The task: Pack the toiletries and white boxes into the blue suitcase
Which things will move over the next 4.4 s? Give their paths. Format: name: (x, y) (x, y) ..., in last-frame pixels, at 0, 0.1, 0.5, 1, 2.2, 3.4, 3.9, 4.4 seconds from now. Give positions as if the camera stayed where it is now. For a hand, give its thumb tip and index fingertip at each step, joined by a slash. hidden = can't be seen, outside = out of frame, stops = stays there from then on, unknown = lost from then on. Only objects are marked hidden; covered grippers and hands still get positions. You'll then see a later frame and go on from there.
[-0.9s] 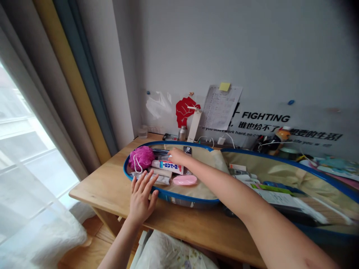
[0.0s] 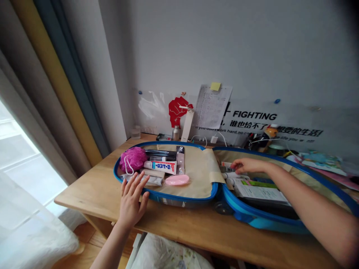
small white bottle: (231, 175) (231, 175) (231, 174) (203, 142) (157, 154) stops
white squeeze tube: (233, 181) (233, 181) (233, 181) (233, 181) (233, 181) (233, 181) (235, 181) (219, 149)
right hand: (236, 173)/(233, 170) (236, 175)/(232, 172) (235, 177)/(233, 175) (206, 146)/(204, 147) unknown

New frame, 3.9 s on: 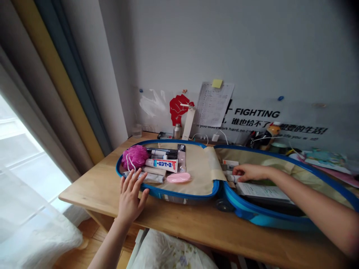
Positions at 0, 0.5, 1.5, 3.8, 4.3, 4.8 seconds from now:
white squeeze tube: (236, 179) (220, 147) (154, 172) stops
long white box: (263, 192) (263, 192) (263, 192) (256, 186) (250, 154) (167, 135)
right hand: (236, 180)/(235, 178) (219, 148)/(212, 142) (158, 161)/(158, 161) (275, 191)/(256, 181) (260, 156)/(251, 149) (176, 141)/(174, 131)

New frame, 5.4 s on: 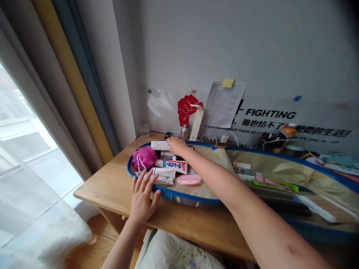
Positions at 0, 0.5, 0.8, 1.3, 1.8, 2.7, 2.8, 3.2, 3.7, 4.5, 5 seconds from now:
black cylindrical bottle: (283, 206) (283, 206) (283, 206) (283, 206) (278, 204) (163, 174) (161, 175) (166, 176) (169, 181) stops
left hand: (157, 188)/(158, 173) (156, 188)/(157, 173) (156, 187)/(158, 173) (156, 187)/(157, 173) (157, 188)/(158, 172) (156, 187)/(148, 170) (158, 186)/(153, 168) (166, 177)/(168, 165) (161, 179)/(164, 168) (157, 179)/(161, 171) (157, 179)/(161, 171)
right hand: (166, 149)/(166, 143) (165, 151)/(164, 144) (185, 140)/(181, 132) (289, 211)/(267, 197) (289, 209)/(272, 195) (164, 182)/(166, 167) (162, 183)/(164, 169) (164, 182)/(164, 171) (241, 155)/(239, 156) (249, 182)/(245, 178) (248, 183)/(242, 178)

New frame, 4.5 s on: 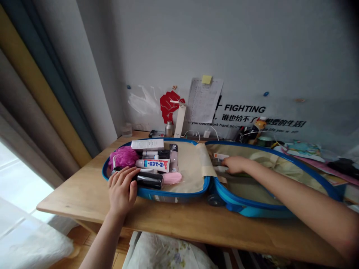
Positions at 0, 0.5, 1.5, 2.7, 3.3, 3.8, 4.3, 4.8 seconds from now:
white bottle with green label: (221, 169) (222, 169) hidden (144, 152) (148, 152) stops
clear plastic case: (223, 163) (223, 163) (223, 163) (223, 163) (222, 162) (223, 160) (171, 147) (142, 164)

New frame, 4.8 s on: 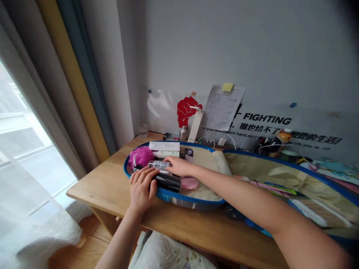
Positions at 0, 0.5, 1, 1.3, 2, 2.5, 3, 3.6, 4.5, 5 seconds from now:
small blue bottle: hidden hidden hidden hidden (269, 179) (220, 150) (162, 158) (161, 159) (165, 160) (165, 160)
green and pink sachet: (275, 190) (275, 190) (275, 190) (275, 190) (275, 190) (275, 190) (275, 190) (275, 190) (272, 190) (270, 177)
right hand: (165, 168)/(162, 162) (187, 147)/(184, 145) unknown

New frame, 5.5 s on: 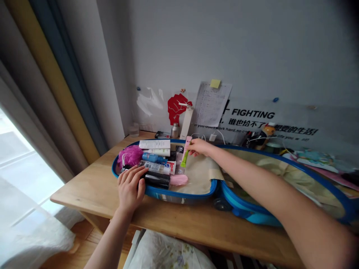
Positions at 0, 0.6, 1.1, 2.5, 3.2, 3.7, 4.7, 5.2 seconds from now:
green and pink sachet: (186, 152) (177, 162) stops
green and pink sachet: hidden hidden (241, 177) (184, 158) (180, 163) (180, 163) (180, 163) hidden
green and pink sachet: (255, 190) (255, 190) (255, 190) (255, 190) (255, 190) (250, 190) (198, 168) (179, 160)
right hand: (183, 147)/(184, 148) (191, 144)/(193, 146) (233, 175)/(235, 175) (181, 151)/(182, 154) (198, 139)/(202, 143) (254, 189)/(247, 185) unknown

